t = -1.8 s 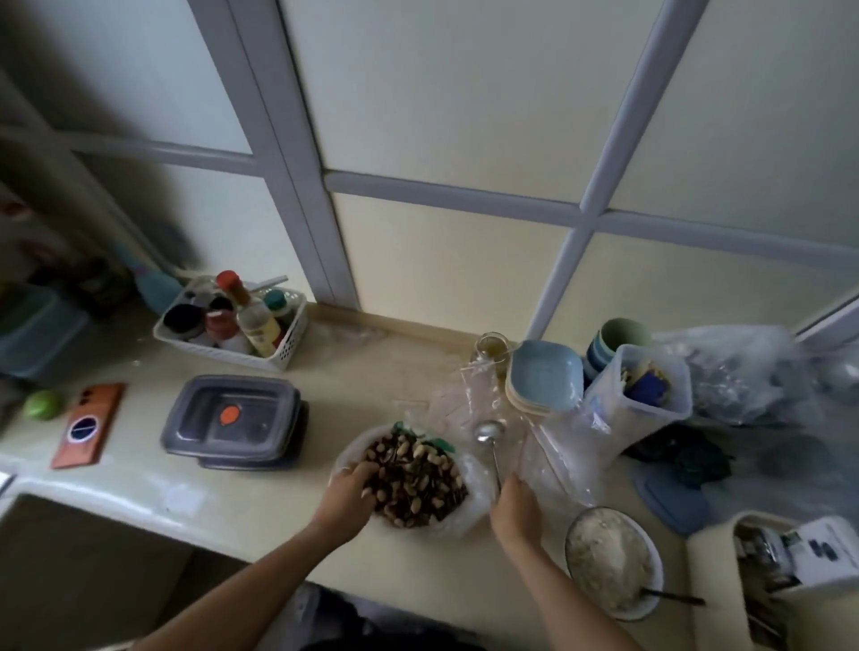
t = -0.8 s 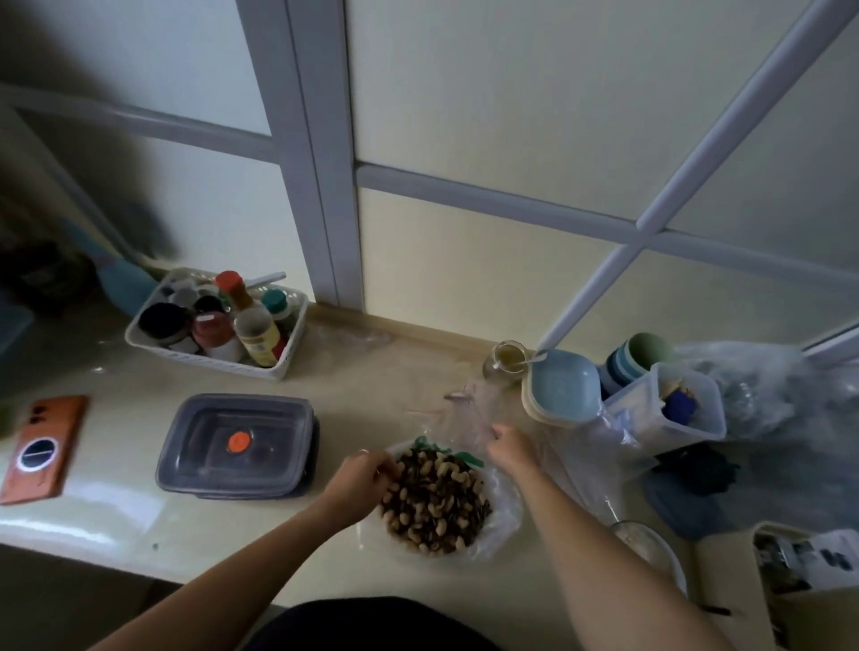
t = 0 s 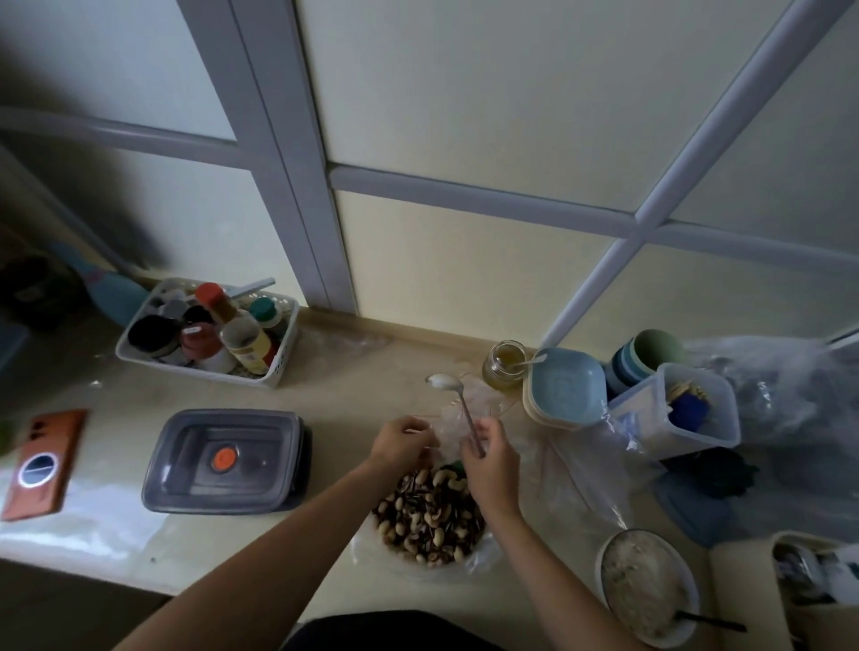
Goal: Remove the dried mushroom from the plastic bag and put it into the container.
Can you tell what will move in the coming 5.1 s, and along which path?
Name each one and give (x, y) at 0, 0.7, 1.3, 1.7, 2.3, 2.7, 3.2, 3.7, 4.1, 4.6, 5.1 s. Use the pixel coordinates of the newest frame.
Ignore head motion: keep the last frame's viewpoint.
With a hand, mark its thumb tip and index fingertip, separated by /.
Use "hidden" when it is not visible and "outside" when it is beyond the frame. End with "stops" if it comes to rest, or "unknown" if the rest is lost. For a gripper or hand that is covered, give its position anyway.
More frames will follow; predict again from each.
long metal spoon: (467, 415) (455, 414) (444, 442) (436, 465) (447, 464) (457, 471) (435, 504) (485, 565) (507, 527) (472, 518) (492, 524)
small clear zip bag: (447, 432) (431, 445) (441, 487) (437, 514) (435, 517) (431, 511) (423, 520) (395, 514) (394, 505) (398, 506) (402, 508)
left hand: (437, 444)/(432, 439) (433, 439)/(439, 445) (429, 475)/(415, 493) (434, 483)/(418, 491) (457, 557)/(450, 478) (460, 527)/(435, 500) (451, 539)/(438, 511) (410, 533)/(399, 512) (408, 529)/(402, 485) (414, 527)/(402, 496) (408, 527)/(401, 494)
right hand: (463, 439)/(468, 431) (436, 440)/(445, 435) (441, 471)/(446, 482) (442, 489)/(439, 512) (448, 503)/(459, 516) (443, 501)/(441, 512) (428, 529)/(424, 502) (498, 558)/(464, 554) (502, 523)/(493, 544) (475, 514)/(469, 531) (504, 515)/(483, 518)

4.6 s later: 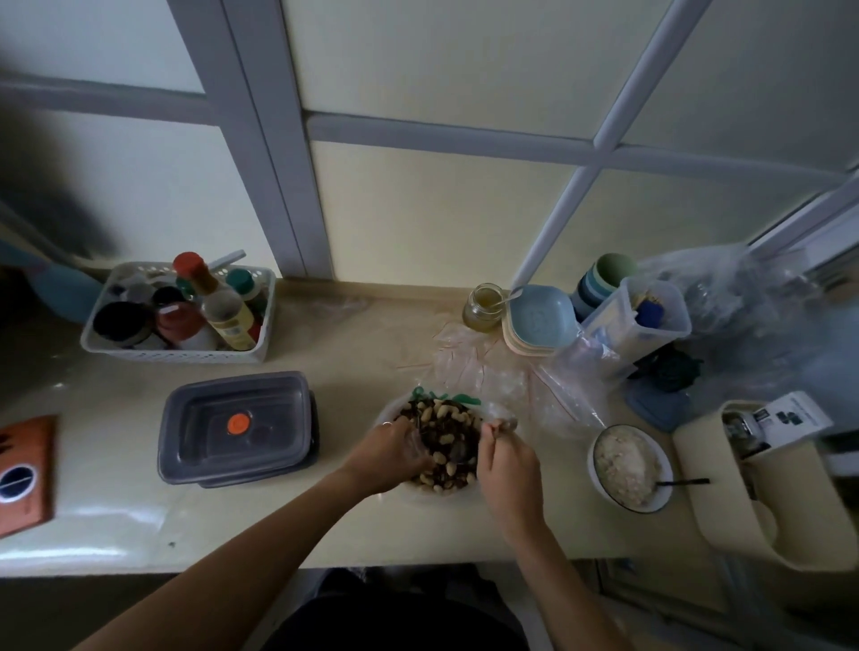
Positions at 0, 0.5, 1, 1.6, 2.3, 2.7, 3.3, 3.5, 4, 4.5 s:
long metal spoon: (485, 435) (500, 440) (522, 412) (505, 418) (493, 411) (492, 409) (493, 410) (497, 409) (491, 424) (489, 415)
small clear zip bag: (413, 442) (416, 445) (441, 440) (440, 439) (445, 422) (445, 413) (448, 415) (447, 416) (443, 419) (440, 408)
left hand: (432, 455)/(415, 434) (425, 458)/(412, 433) (453, 437)/(436, 428) (465, 436)/(442, 414) (463, 425)/(439, 391) (458, 414)/(436, 368) (460, 412)/(438, 361) (453, 413)/(436, 360) (465, 416)/(411, 375) (458, 419)/(423, 366)
right hand: (487, 430)/(483, 447) (510, 430)/(491, 437) (527, 401)/(513, 416) (508, 418)/(495, 408) (493, 407)/(485, 408) (497, 409)/(487, 396) (499, 410)/(488, 399) (504, 411)/(493, 400) (496, 426)/(484, 415) (499, 435)/(480, 412)

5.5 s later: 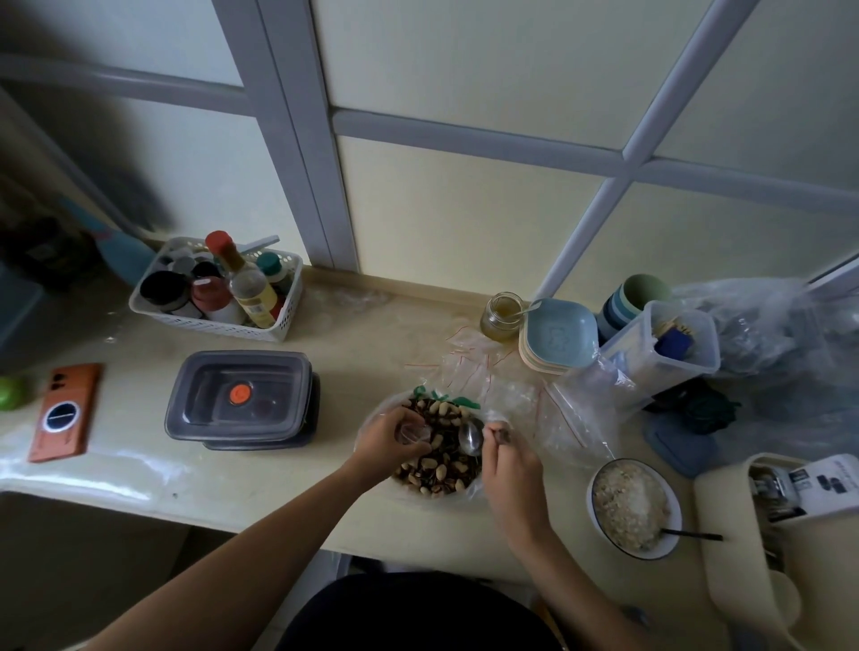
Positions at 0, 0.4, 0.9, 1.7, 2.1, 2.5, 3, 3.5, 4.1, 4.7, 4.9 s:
long metal spoon: (485, 434) (490, 433) (487, 441) (470, 458) (490, 449) (497, 439) (488, 444) (516, 431) (488, 460) (484, 454) (492, 443)
small clear zip bag: (413, 435) (419, 443) (415, 442) (422, 450) (421, 447) (419, 449) (418, 450) (434, 438) (448, 424) (443, 423) (440, 420)
left hand: (428, 450)/(421, 428) (428, 457)/(415, 427) (428, 460)/(419, 438) (434, 467)/(422, 453) (431, 465)/(417, 436) (433, 472)/(420, 447) (428, 468)/(418, 455) (443, 452)/(435, 441) (461, 439)/(449, 422) (456, 432)/(450, 412) (454, 436)/(450, 417)
right hand: (494, 430)/(488, 437) (493, 439)/(490, 432) (494, 438)/(488, 447) (472, 459)/(467, 458) (494, 441)/(482, 445) (531, 425)/(508, 438) (506, 436)/(493, 445) (549, 426)/(527, 429) (490, 467)/(487, 451) (489, 481)/(483, 460) (509, 475)/(498, 451)

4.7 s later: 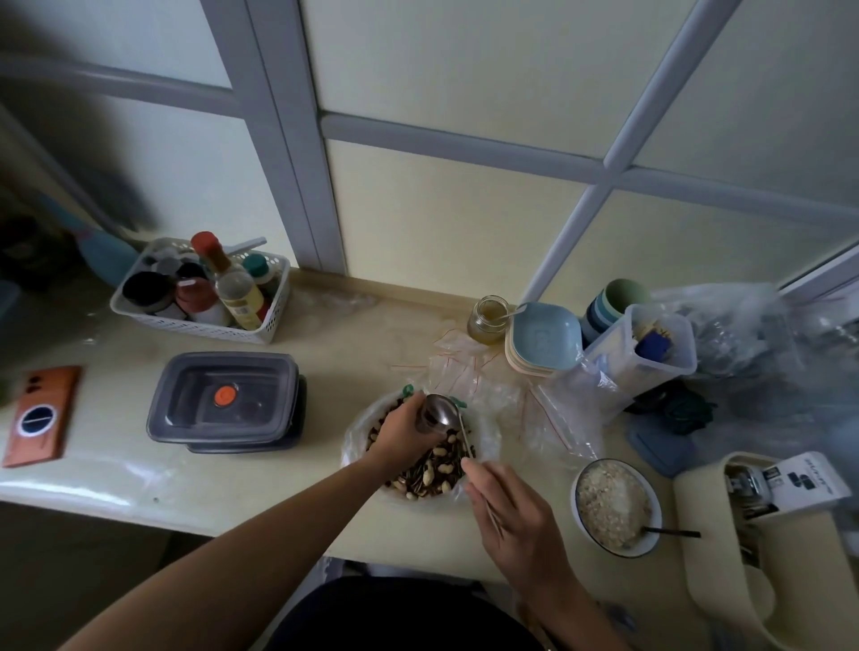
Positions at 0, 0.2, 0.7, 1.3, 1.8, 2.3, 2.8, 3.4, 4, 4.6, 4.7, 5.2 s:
long metal spoon: (470, 454) (476, 439) (480, 428) (460, 436) (454, 460) (486, 457) (515, 454) (498, 453) (484, 438) (508, 452) (505, 460) (519, 476)
small clear zip bag: (429, 424) (427, 421) (399, 435) (401, 439) (400, 439) (402, 443) (427, 436) (431, 426) (430, 425) (423, 431) (420, 431) (422, 440)
left hand: (443, 433)/(437, 413) (440, 437)/(436, 418) (408, 450)/(412, 435) (408, 452)/(410, 440) (408, 453)/(407, 442) (407, 456)/(408, 445) (440, 448)/(429, 440) (446, 439)/(436, 423) (439, 440)/(431, 415) (433, 432)/(418, 432) (430, 432)/(416, 430) (427, 453)/(415, 438)
right hand: (474, 480)/(468, 459) (494, 473)/(483, 451) (493, 427)/(487, 435) (479, 442)/(467, 446) (453, 466)/(447, 463) (493, 453)/(482, 451) (514, 445)/(499, 443) (490, 469)/(479, 448) (479, 465)/(471, 444) (538, 453)/(517, 457) (533, 458)/(511, 467) (480, 491)/(469, 504)

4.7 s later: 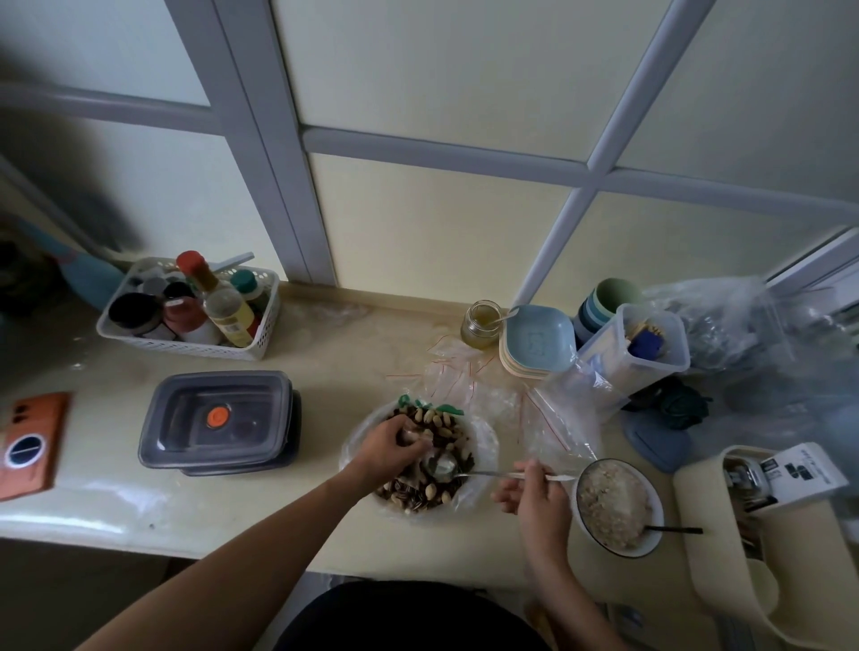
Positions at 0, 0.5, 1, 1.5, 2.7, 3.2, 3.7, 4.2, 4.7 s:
long metal spoon: (503, 474) (521, 495) stops
small clear zip bag: (417, 442) (421, 451) (419, 448) (415, 457) (438, 457) stops
left hand: (428, 442)/(414, 441) (426, 464)/(413, 449) (428, 467)/(414, 445) (424, 468)/(417, 434) (431, 445)/(429, 445) (447, 436)/(450, 435) (445, 432)/(451, 434) (445, 427)/(452, 431) (447, 427)/(456, 429)
right hand: (532, 463)/(511, 473) (481, 499)/(471, 513) (454, 455)/(444, 432) (429, 457)/(432, 458) (455, 439)/(453, 443) (456, 438)/(453, 442) (458, 431)/(456, 438) (455, 427)/(452, 434) (454, 424)/(455, 433)

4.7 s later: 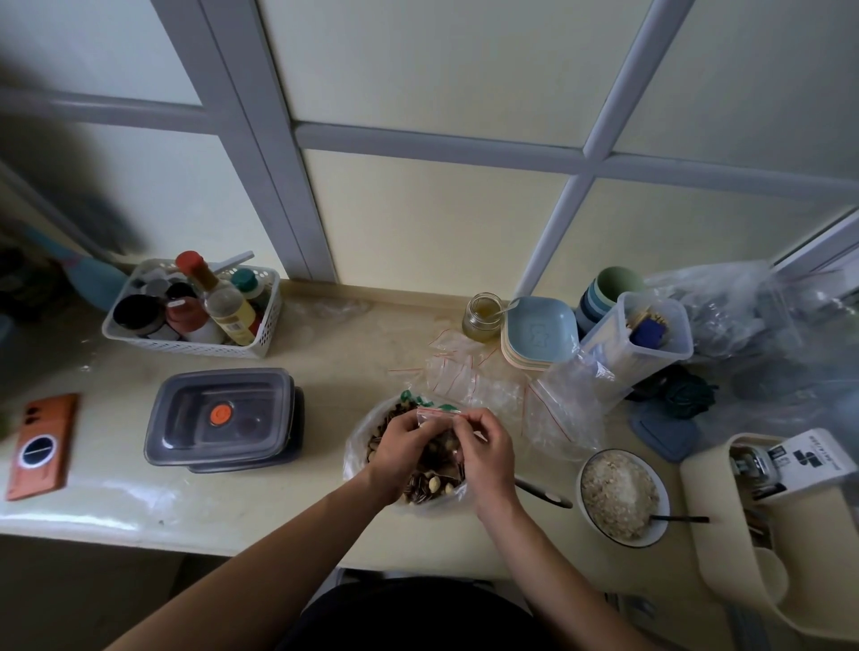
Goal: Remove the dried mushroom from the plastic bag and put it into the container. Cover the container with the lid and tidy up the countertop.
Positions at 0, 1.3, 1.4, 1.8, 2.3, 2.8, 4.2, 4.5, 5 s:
small clear zip bag: (440, 443) (443, 453) (443, 453) (443, 455) (439, 451) (440, 449) (360, 442) (298, 425) hidden
left hand: (448, 419)/(457, 422) (445, 425)/(451, 429) (446, 426)/(452, 429) (448, 427)/(448, 430) (442, 424)/(444, 429) (436, 419)/(443, 432) (330, 414)/(338, 442) (215, 409)/(214, 404) (192, 412)/(159, 419)
right hand: (454, 417)/(455, 426) (452, 425)/(455, 434) (453, 426)/(455, 435) (451, 426)/(454, 435) (449, 427)/(451, 432) (447, 429)/(450, 436) (365, 419)/(357, 431) (292, 381)/(297, 403) (250, 386)/(276, 369)

